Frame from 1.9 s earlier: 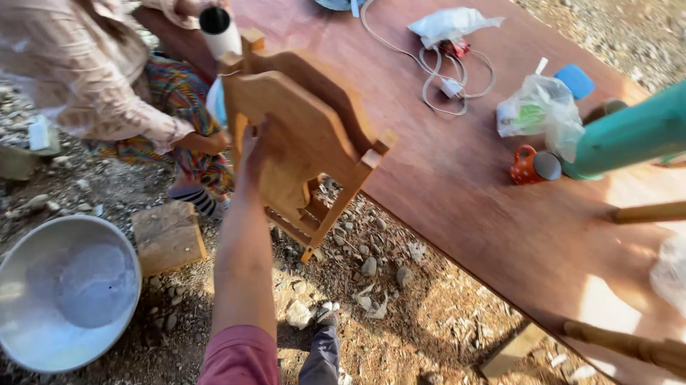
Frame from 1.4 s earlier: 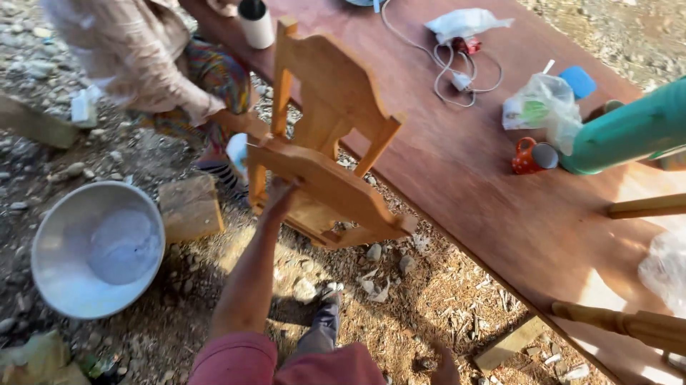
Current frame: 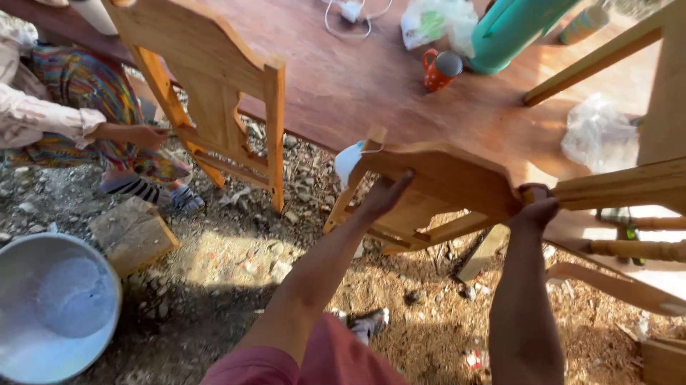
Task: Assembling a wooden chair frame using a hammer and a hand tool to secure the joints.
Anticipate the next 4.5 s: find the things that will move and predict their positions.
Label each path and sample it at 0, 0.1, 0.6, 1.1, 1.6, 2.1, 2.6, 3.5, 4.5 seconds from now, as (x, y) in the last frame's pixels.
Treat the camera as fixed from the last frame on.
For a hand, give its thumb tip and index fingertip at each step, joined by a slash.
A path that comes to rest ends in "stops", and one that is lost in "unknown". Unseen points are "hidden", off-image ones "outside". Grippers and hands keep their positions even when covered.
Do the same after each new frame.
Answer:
wooden chair back frame with carved splat: (418, 209) (428, 206) (424, 211) (427, 212) (434, 214) (420, 209) (421, 233) outside outside
light blue face mask: (347, 164) (357, 165) (371, 158) (371, 161) (375, 121) (177, 109) hidden hidden hidden
left hand: (414, 173)/(407, 178) (405, 181)/(393, 179) (377, 165)/(375, 163) (378, 160)/(378, 158) (369, 85)/(372, 74) (132, 87)/(117, 72) (168, 153)/(163, 153) unknown
right hand: (543, 194)/(527, 190) (547, 196)/(533, 193) (541, 196)/(532, 194) (538, 196)/(528, 193) (536, 202)/(530, 197) (537, 198)/(537, 197) (533, 241)/(525, 233) outside outside

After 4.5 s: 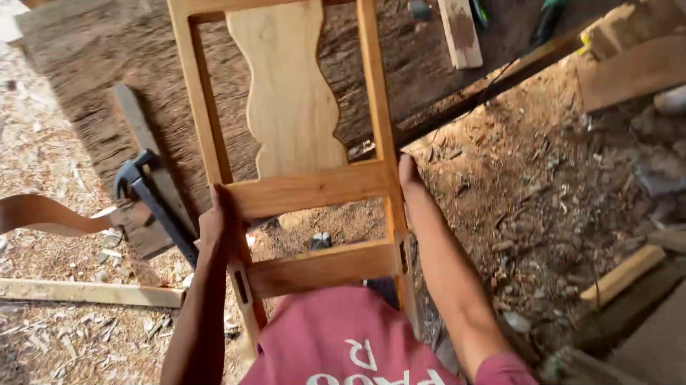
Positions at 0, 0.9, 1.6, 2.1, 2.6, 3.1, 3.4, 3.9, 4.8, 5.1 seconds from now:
wooden chair back frame with carved splat: (302, 160) (285, 72) (296, 28) (275, 29) (276, 38) (279, 43) (276, 52) (283, 50) (281, 33) (281, 33)
chisel with green and black handle: (479, 11) (479, 11) (479, 11) (479, 11) (479, 11) (479, 11) (479, 11) (479, 11) outside outside
left hand: (220, 181)/(240, 211) (234, 57)/(253, 92) (216, 79)/(235, 93) (264, 185)/(265, 185) (281, 175)/(271, 179) (283, 175)/(274, 183) (280, 185)/(279, 200) (288, 198)/(307, 208) (351, 167)/(337, 170) (394, 157)/(380, 148)
right hand: (383, 123)/(362, 121) (363, 30)/(349, 38) outside (422, 103)/(422, 93) (384, 136)/(404, 127) (413, 152)/(412, 129) (415, 146)/(410, 129) (432, 167)/(410, 169) (494, 10)/(482, 14) (514, 5)/outside

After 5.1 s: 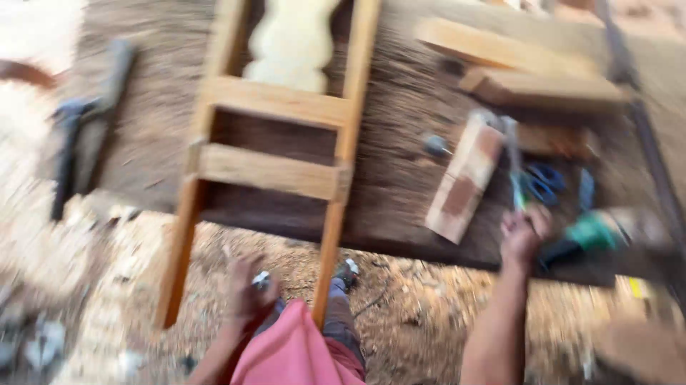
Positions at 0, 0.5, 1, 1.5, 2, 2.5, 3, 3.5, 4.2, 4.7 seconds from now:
chisel with green and black handle: (516, 173) (173, 283) outside outside (57, 141) (86, 135) (102, 135) (127, 146) (131, 145) (120, 141)
black claw hammer: (66, 152) (66, 152) (65, 158) (94, 147) (211, 61) (220, 107) (217, 114) (163, 90) (253, 76) (176, 92)
left hand: (274, 273)/(263, 255) (192, 278)/(181, 275) outside outside (61, 128)/(49, 137) (78, 117)/(76, 137) (91, 118)/(90, 134) (109, 133)/(112, 146) (111, 134)/(111, 138) (118, 127)/(112, 140)
right hand: (512, 219)/(520, 221) (190, 287)/(186, 283) (56, 180)/(36, 168) (69, 150)/(55, 154) (174, 90)/(166, 101) (188, 137)/(200, 144) (202, 139)/(185, 155) (147, 162)/(152, 149) (243, 110)/(235, 94) (142, 132)/(151, 136)

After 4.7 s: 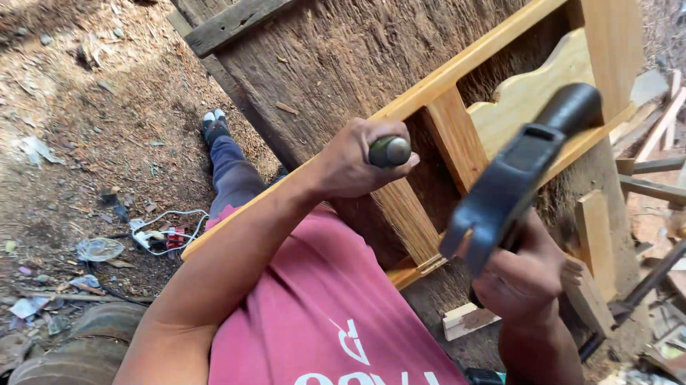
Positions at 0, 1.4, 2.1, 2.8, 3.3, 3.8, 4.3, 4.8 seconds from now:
chisel with green and black handle: (386, 152) hidden hidden (347, 138) (377, 142) (376, 150) (376, 157) (353, 159)
black claw hammer: (509, 203) (472, 220) (427, 208) (492, 192) (483, 203) (437, 195) (441, 213) (409, 188)
left hand: (417, 162)/(394, 162) (402, 187)/(395, 190) (405, 170)/(396, 179) (388, 138)/(375, 147) (412, 149)/(396, 153) (399, 162)/(384, 160) (390, 166)/(384, 168) (374, 175)/(377, 170)
right hand: (470, 242)/(464, 242) (470, 263)/(462, 277) (454, 259)/(440, 265) (501, 246)/(474, 246) (496, 247)/(468, 259) (452, 236)/(446, 247) (444, 245)/(437, 250) (432, 234)/(429, 240)

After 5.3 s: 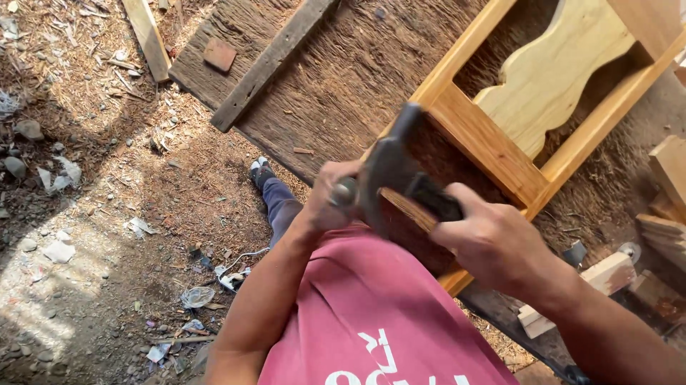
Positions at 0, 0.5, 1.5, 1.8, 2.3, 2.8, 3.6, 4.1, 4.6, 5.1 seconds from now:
chisel with green and black handle: (343, 194) (351, 172) (390, 176) (402, 177) (382, 197) (361, 217) (400, 169) (396, 166) (394, 167) (399, 162)
black claw hammer: (420, 190) (484, 186) (426, 207) (546, 227) (436, 199) (520, 218) (505, 200) (463, 190) (464, 188) (456, 185)
left hand: (373, 187)/(364, 191) (385, 164)/(375, 174) (425, 181)/(405, 187) (425, 187)/(410, 189) (411, 188)/(411, 176) (390, 212)/(373, 221) (423, 178)/(415, 178) (424, 181)/(426, 159) (417, 186)/(410, 180) (418, 178)/(413, 175)
right hand: (465, 237)/(451, 244) (515, 234)/(484, 243) (459, 246)/(454, 253) (497, 281)/(495, 285) (475, 249)/(466, 263) (529, 280)/(500, 285) (509, 242)/(482, 262) (489, 234)/(463, 239) (486, 234)/(468, 243) (484, 237)/(459, 245)

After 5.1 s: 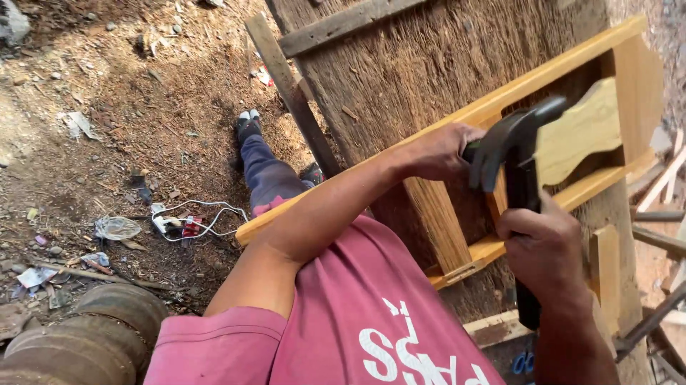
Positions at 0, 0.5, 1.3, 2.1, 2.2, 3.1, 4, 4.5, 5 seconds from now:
chisel with green and black handle: (469, 152) (447, 169) (494, 148) (492, 149) (481, 152) (471, 140) (473, 145) (474, 147) (463, 132)
black claw hammer: (522, 187) (532, 199) (593, 206) (590, 184) (530, 193) (597, 207) (527, 182) (522, 189) (588, 207)
left hand: (479, 173)/(480, 168) (463, 178)/(455, 173) (499, 161)/(496, 159) (493, 167)/(499, 158) (492, 168)/(483, 161) (483, 158)/(477, 158) (498, 163)/(493, 156) (488, 176)/(488, 165) (486, 148)/(465, 149)
right hand: (528, 239)/(505, 239) (526, 240)/(508, 243) (580, 257)/(552, 258) (603, 241)/(612, 229) (521, 228)/(510, 235) (579, 254)/(543, 254) (522, 226)/(508, 232) (506, 215)/(504, 229) (588, 234)/(538, 212)

